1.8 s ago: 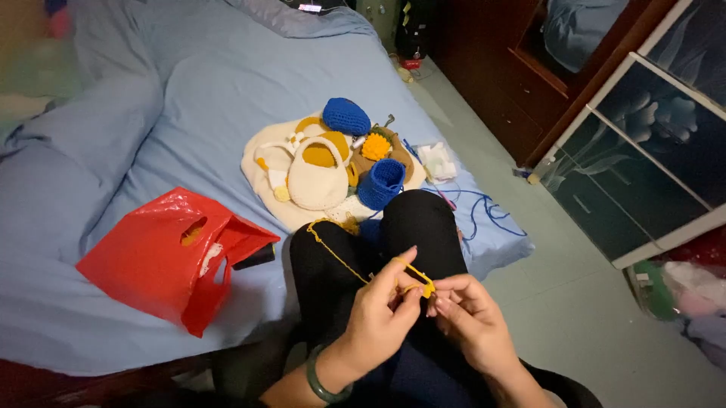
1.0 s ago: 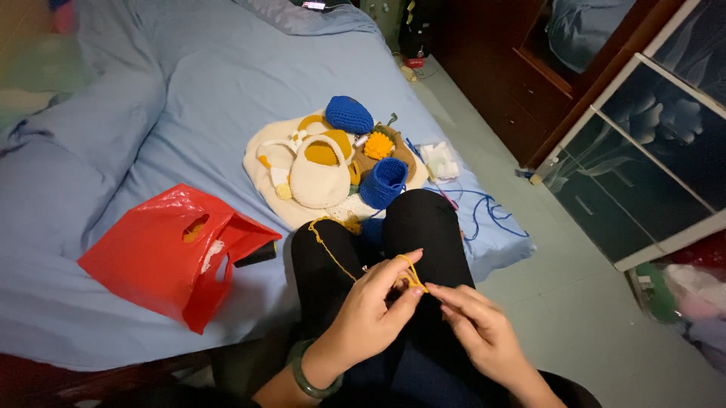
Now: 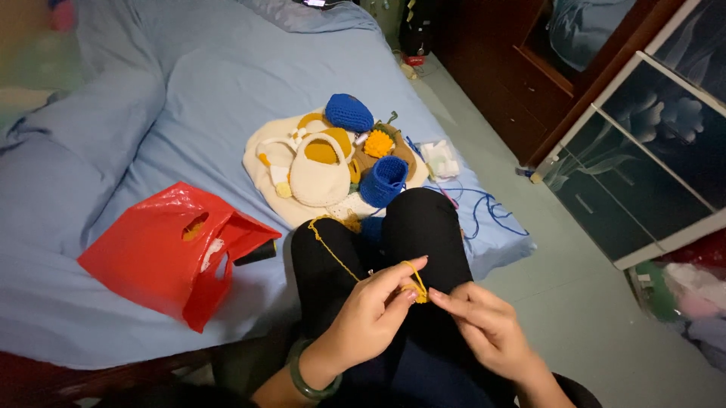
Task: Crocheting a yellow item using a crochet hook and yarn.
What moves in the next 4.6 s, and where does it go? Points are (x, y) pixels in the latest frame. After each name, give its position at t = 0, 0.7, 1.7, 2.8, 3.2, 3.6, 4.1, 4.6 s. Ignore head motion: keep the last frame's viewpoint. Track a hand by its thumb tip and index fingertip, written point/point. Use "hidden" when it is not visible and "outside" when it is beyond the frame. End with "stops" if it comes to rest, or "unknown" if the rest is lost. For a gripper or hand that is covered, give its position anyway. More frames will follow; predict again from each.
left hand: (413, 290)/(426, 261) (414, 290)/(424, 260) (412, 297)/(422, 257) (412, 291)/(416, 254) (414, 288)/(411, 249) (429, 295)/(415, 252) (425, 292)/(413, 250) (413, 284)/(411, 250)

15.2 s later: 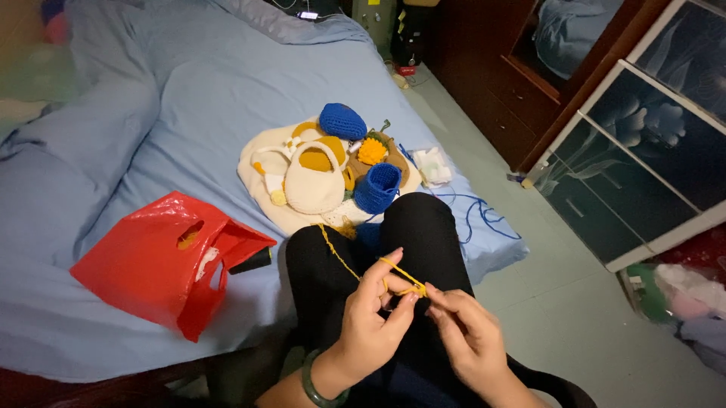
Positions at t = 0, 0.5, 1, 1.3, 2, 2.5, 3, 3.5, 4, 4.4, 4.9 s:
small yellow crochet piece with yarn: (419, 290) (417, 291) (422, 290) (417, 291) (413, 298) (413, 295) (420, 299) (424, 295) (420, 298) (417, 301) (416, 305)
yellow-handled crochet hook: (432, 300) (433, 301) (431, 302) (435, 301) (433, 306) (435, 307) (439, 307) (438, 308) (447, 306) (450, 308) (453, 317)
left hand: (412, 295)/(400, 252) (412, 294)/(391, 241) (414, 295)/(390, 244) (412, 294)/(394, 241) (403, 299)/(401, 246) (418, 300)/(416, 256) (418, 303)/(418, 259) (419, 299)/(430, 270) (421, 301)/(412, 250) (417, 304)/(412, 253) (415, 305)/(415, 260)
right hand: (435, 313)/(426, 290) (431, 309)/(423, 288) (433, 308)/(428, 288) (433, 309)/(423, 288) (442, 317)/(421, 294) (439, 316)/(421, 293) (440, 313)/(419, 290) (437, 306)/(428, 294) (441, 314)/(451, 284) (443, 317)/(455, 284) (445, 321)/(450, 287)

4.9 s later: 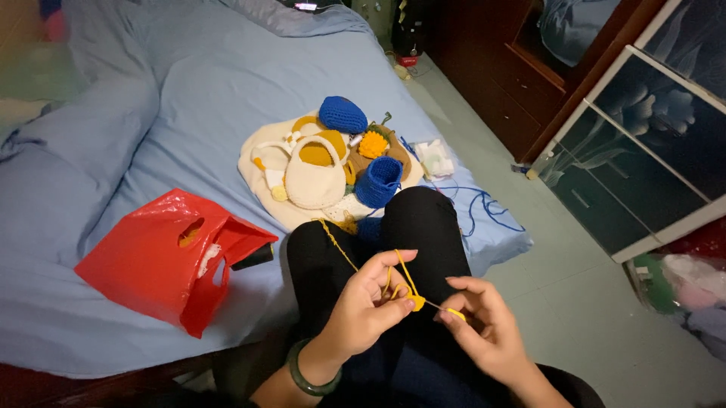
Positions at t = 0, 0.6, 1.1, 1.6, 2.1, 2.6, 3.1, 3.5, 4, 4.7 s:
small yellow crochet piece with yarn: (416, 301) (419, 299) (426, 290) (421, 292) (417, 296) (414, 297) (424, 297) (421, 296) (425, 297) (425, 293)
yellow-handled crochet hook: (454, 313) (441, 307) (442, 318) (449, 302) (454, 306) (454, 311) (445, 306) (443, 308) (443, 308) (439, 303)
left hand: (415, 302)/(415, 256) (426, 307)/(430, 266) (424, 293)/(433, 261) (419, 296)/(418, 253) (416, 295)/(416, 257) (411, 290)/(417, 260) (416, 298)/(425, 268) (425, 300)/(427, 264) (426, 303)/(432, 272) (426, 300)/(426, 259)
right hand: (446, 318)/(450, 282) (444, 316)/(426, 293) (436, 303)/(425, 283) (441, 309)/(455, 276) (447, 314)/(458, 275) (445, 317)/(453, 275) (451, 309)/(430, 284) (450, 311)/(427, 290) (447, 310)/(428, 292) (444, 305)/(440, 282)

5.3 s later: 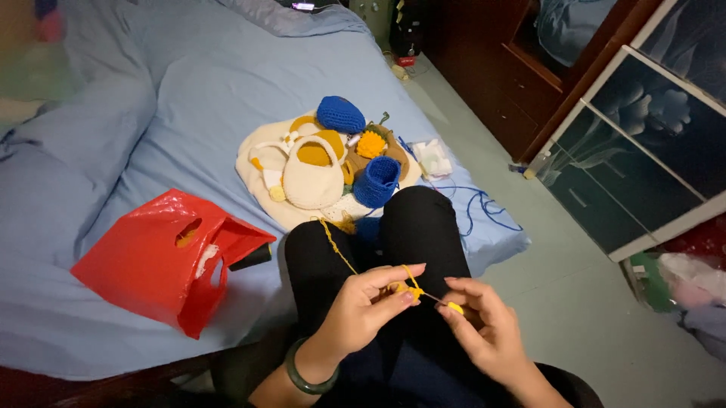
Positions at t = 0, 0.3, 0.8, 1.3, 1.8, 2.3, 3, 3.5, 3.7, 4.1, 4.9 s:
small yellow crochet piece with yarn: (411, 291) (423, 294) (426, 284) (444, 271) (450, 272) (444, 271) (404, 260) (371, 250) (375, 255) (377, 258) (366, 264)
yellow-handled crochet hook: (453, 306) (453, 317) (447, 297) (462, 282) (456, 267) (452, 265) (415, 256) (381, 248) (384, 251) (385, 254) (386, 286)
left hand: (414, 297)/(423, 267) (415, 296)/(427, 276) (422, 294)/(432, 262) (441, 278)/(446, 249) (446, 273)/(450, 249) (429, 267)/(442, 250) (393, 287)/(397, 247) (364, 275)/(362, 246) (360, 276)/(361, 241) (358, 282)/(365, 263) (370, 274)/(364, 246)
right hand: (446, 313)/(448, 284) (451, 305)/(429, 286) (447, 301)/(431, 277) (465, 283)/(449, 260) (457, 266)/(453, 266) (451, 273)/(451, 275) (413, 261)/(414, 264) (380, 252)/(379, 254) (384, 256)/(383, 258) (385, 262)/(383, 263) (375, 272)/(369, 264)

